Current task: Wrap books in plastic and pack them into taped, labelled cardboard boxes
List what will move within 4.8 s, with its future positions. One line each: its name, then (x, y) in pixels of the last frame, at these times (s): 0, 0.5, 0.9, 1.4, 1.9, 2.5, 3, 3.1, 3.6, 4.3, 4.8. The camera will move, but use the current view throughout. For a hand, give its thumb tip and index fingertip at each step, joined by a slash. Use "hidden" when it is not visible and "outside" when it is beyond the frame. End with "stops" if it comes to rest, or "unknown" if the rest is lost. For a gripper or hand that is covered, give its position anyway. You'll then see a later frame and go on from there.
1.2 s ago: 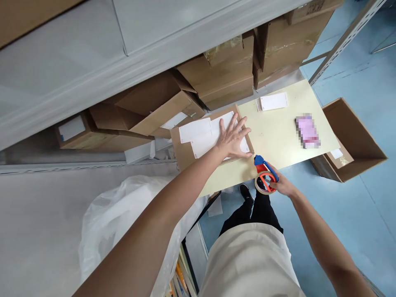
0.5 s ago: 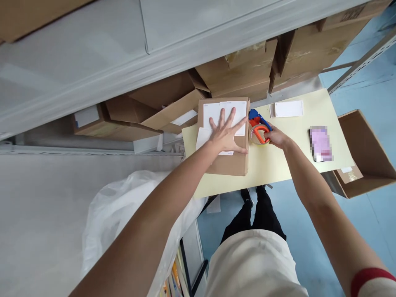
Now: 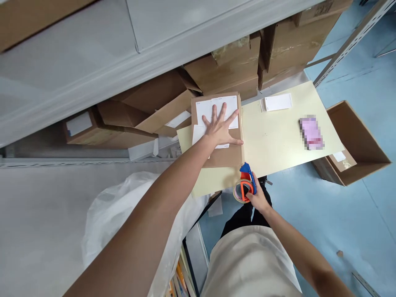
flat cardboard box with white labels: (217, 132) (220, 123) (217, 134) (218, 136) (221, 138) (210, 142) (210, 142) (210, 142) (210, 142) (216, 138) (229, 152)
orange and blue tape dispenser: (245, 184) (264, 128) (260, 124) (266, 171) (250, 185) (236, 117) (177, 3) outside outside outside outside
left hand: (243, 145)/(237, 110) (233, 142)/(219, 115) (241, 147)/(228, 117) (242, 147)/(230, 118) (243, 146)/(230, 117) (237, 136)/(221, 125) (162, 0)/outside outside outside (203, 166)/(197, 161) (201, 153)/(196, 158)
right hand: (248, 197)/(252, 174) (263, 138)/(262, 122) (265, 132)/(256, 117) (276, 183)/(264, 160) (258, 192)/(248, 177) (253, 142)/(241, 146) (212, 48)/(201, 5) (198, 7)/outside (207, 3)/outside (249, 148)/(250, 148) (255, 134)/(263, 137)

